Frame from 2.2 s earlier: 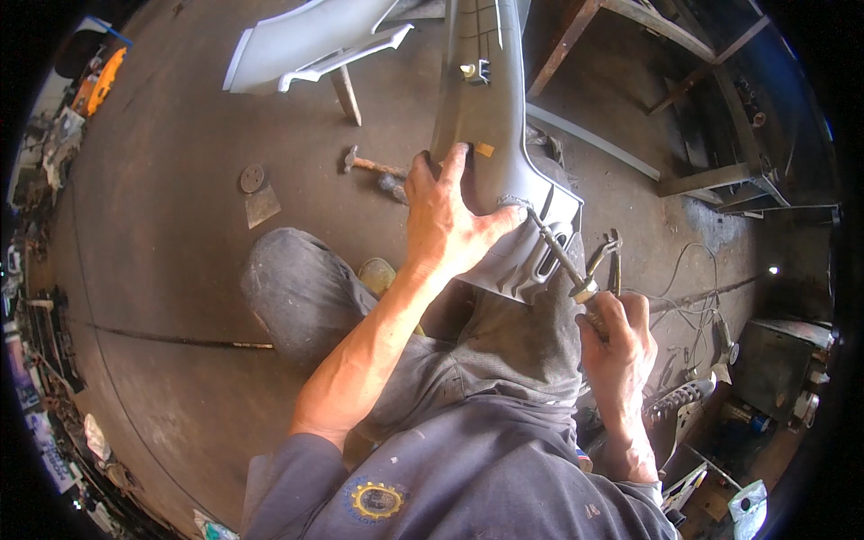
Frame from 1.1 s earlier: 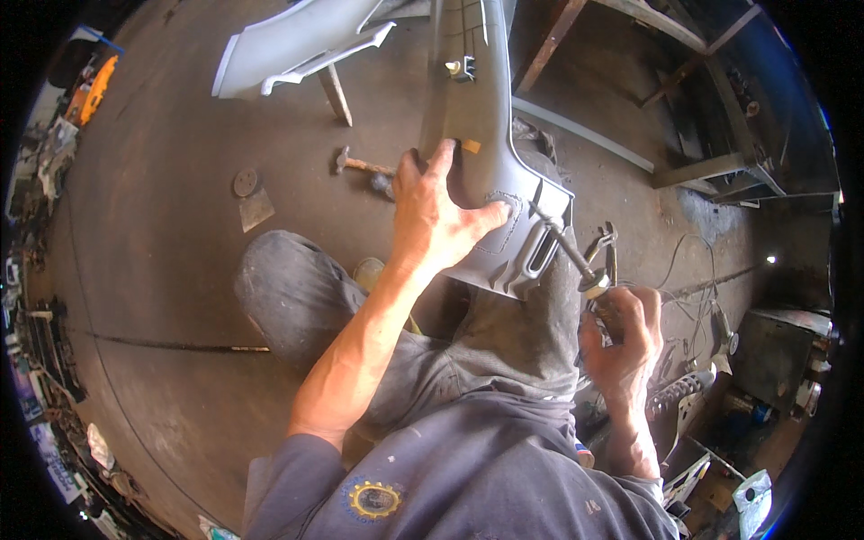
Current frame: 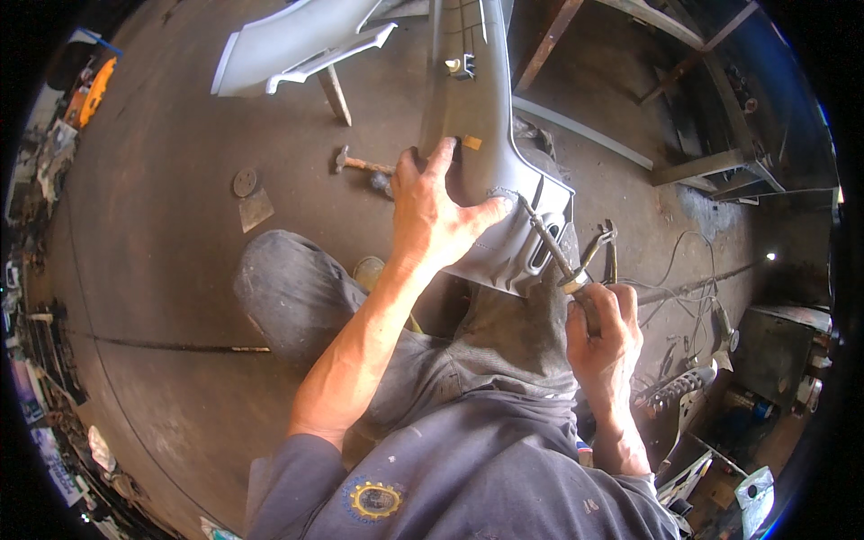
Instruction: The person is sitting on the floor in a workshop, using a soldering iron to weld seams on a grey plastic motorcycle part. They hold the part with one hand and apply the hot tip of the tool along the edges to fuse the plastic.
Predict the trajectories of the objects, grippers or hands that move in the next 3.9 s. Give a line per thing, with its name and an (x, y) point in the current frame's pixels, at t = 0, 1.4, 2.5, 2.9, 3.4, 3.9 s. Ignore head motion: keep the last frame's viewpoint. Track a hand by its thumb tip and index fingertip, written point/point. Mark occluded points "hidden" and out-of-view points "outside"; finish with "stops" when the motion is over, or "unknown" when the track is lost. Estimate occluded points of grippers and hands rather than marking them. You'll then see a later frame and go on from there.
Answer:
grey plastic trim panel with welded patch: (479, 147) (470, 144) (398, 115) (372, 99) (329, 84) (307, 81)
soldering iron: (572, 278) (557, 145) (494, 92) (439, 96) (408, 68) (464, 116)
left hand: (499, 207)/(442, 140) (489, 209)/(429, 138) (387, 238)/(361, 194) (376, 220)/(339, 177) (328, 207)/(302, 160) (279, 174)/(286, 153)
right hand: (580, 310)/(587, 292) (529, 183)/(552, 157) (474, 177)/(456, 100) (422, 169)/(417, 99) (383, 146)/(381, 77) (446, 160)/(463, 126)

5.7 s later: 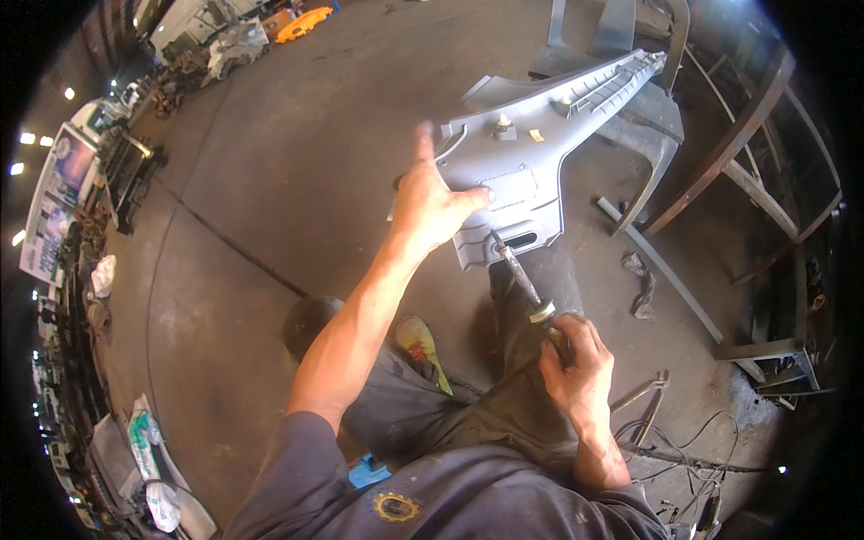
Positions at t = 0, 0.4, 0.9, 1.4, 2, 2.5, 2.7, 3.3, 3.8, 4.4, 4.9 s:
soldering iron: (541, 310) (533, 287) (532, 281) (531, 280) (533, 281) (534, 282) (536, 282) (540, 277) (554, 274) (567, 267) (565, 262)
left hand: (487, 196)/(413, 132) (484, 190)/(442, 134) (485, 190)/(450, 147) (484, 191)/(449, 143) stops
right hand: (549, 346)/(557, 320) (543, 325)/(549, 299) (541, 318)/(547, 292) (541, 317)/(544, 291) unknown

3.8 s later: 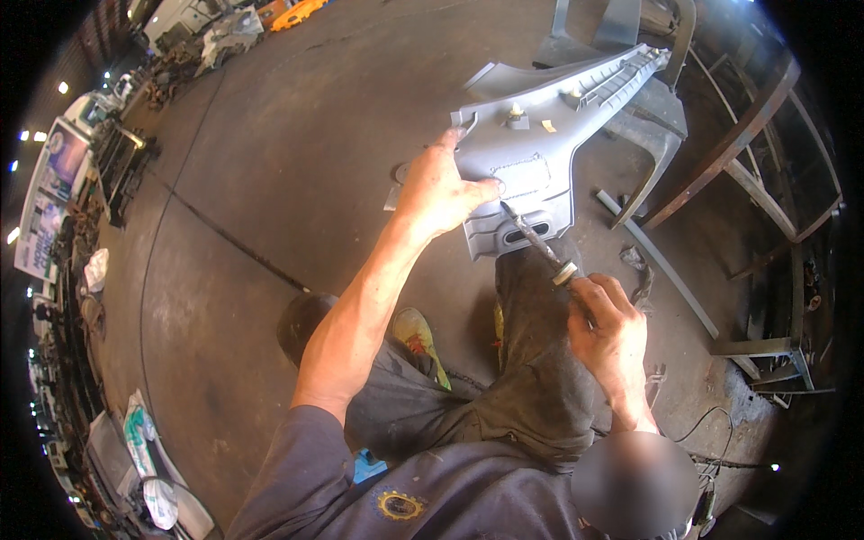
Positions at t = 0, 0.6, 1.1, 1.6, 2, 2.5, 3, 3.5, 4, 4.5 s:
soldering iron: (564, 271) (578, 264) (576, 259) (593, 232) (596, 220) (599, 223) (598, 214) (598, 209) (616, 236) (600, 225)
right hand: (577, 306)/(575, 284) (596, 292)/(591, 274) (597, 289)/(590, 271) (622, 260)/(609, 238) (628, 245)/(615, 227) (629, 248)/(617, 229) (630, 235)/(617, 219) (630, 230)/(616, 208) (643, 260)/(630, 230) (623, 240)/(612, 220)

